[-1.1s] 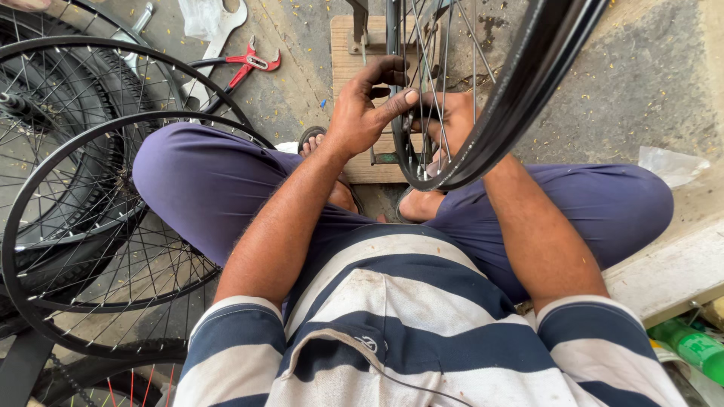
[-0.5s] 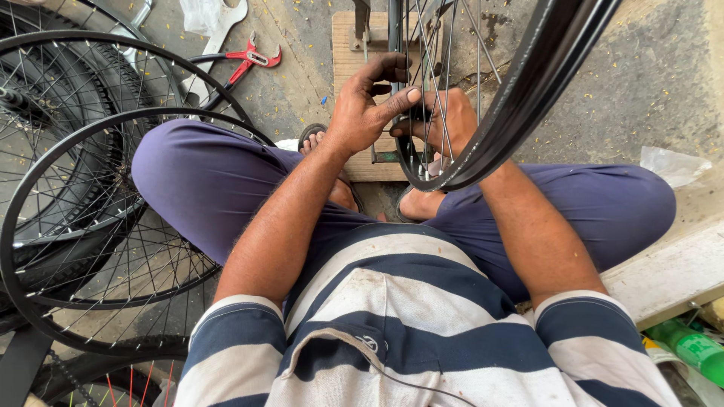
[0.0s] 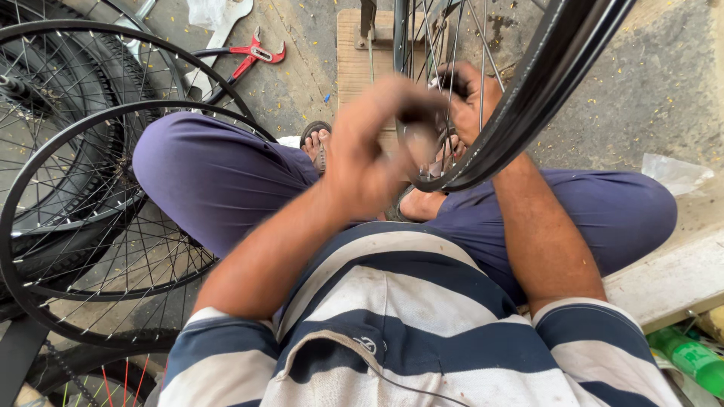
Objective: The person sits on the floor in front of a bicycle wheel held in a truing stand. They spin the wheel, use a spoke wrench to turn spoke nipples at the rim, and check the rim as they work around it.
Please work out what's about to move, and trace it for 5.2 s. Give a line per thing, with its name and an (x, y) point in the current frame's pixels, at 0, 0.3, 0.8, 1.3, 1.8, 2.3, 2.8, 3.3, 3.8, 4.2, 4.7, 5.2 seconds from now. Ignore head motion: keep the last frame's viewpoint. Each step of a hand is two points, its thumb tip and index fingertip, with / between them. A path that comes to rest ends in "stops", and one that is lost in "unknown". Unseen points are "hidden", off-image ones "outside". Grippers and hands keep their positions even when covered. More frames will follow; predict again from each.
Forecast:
black spoked bicycle wheel: (492, 68) (491, 66) (489, 69) (488, 72) (491, 66) (492, 66) (488, 72) (489, 69) (488, 68) (491, 64) (514, 24) (530, 8)
small round metal spoke wrench: (438, 84) (450, 74) (450, 79) (443, 126) (442, 128) (444, 118) (446, 118) (446, 118) (449, 112) (452, 108) (472, 80) (431, 118)
left hand: (422, 125)/(426, 102) (426, 194)/(428, 162) (407, 186)/(407, 160) (407, 184)/(407, 158) (407, 183)/(408, 159) (448, 201)/(432, 157) (399, 182)/(392, 163) (398, 188)/(393, 172) (402, 187)/(392, 169) (412, 177)/(415, 150) (431, 168)/(424, 150) (421, 86)/(422, 71)
right hand: (438, 93)/(437, 73) (455, 82)/(457, 63) (455, 88)/(457, 74) (440, 137)/(441, 122) (437, 126)/(434, 128) (445, 103)/(447, 111) (443, 105)/(443, 114) (445, 107)/(445, 115) (448, 100)/(449, 110) (451, 100)/(455, 102) (472, 88)/(478, 62) (437, 118)/(436, 98)

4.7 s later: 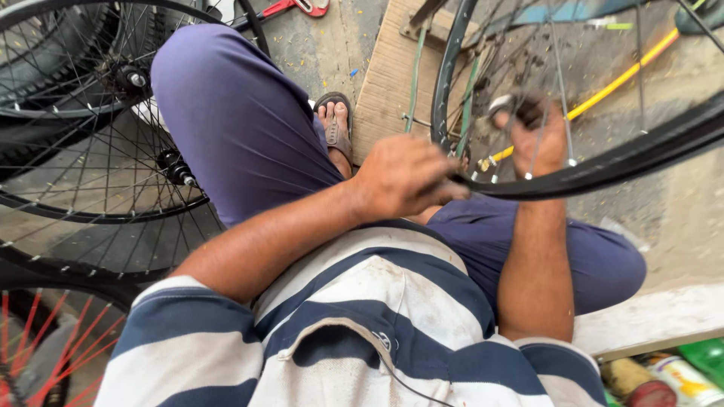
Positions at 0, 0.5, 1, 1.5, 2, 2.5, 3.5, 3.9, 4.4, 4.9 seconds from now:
black spoked bicycle wheel: (583, 74) (589, 63) (599, 60) (600, 62) (591, 77) (590, 82) (586, 87) (581, 92) (539, 102) (555, 107)
small round metal spoke wrench: (501, 109) (453, 131) (450, 135) (454, 122) (467, 123) (448, 127) (446, 121) (448, 127) (440, 121) (467, 110)
left hand: (454, 179)/(453, 160) (462, 98)/(466, 84) (444, 153)/(456, 130) (451, 136)/(448, 94) (464, 93)/(459, 64) (446, 129)/(452, 107) (451, 101)/(454, 83) (443, 141)/(448, 114) (446, 117)/(446, 91) (464, 210)/(474, 180)
right hand: (498, 116)/(513, 95) (459, 133)/(465, 114) (465, 156)/(480, 131) (453, 133)/(451, 114) (466, 130)/(469, 112) (444, 138)/(452, 115) (440, 136)/(447, 115) (453, 144)/(466, 112) (439, 133)/(444, 113) (473, 111)/(478, 100)

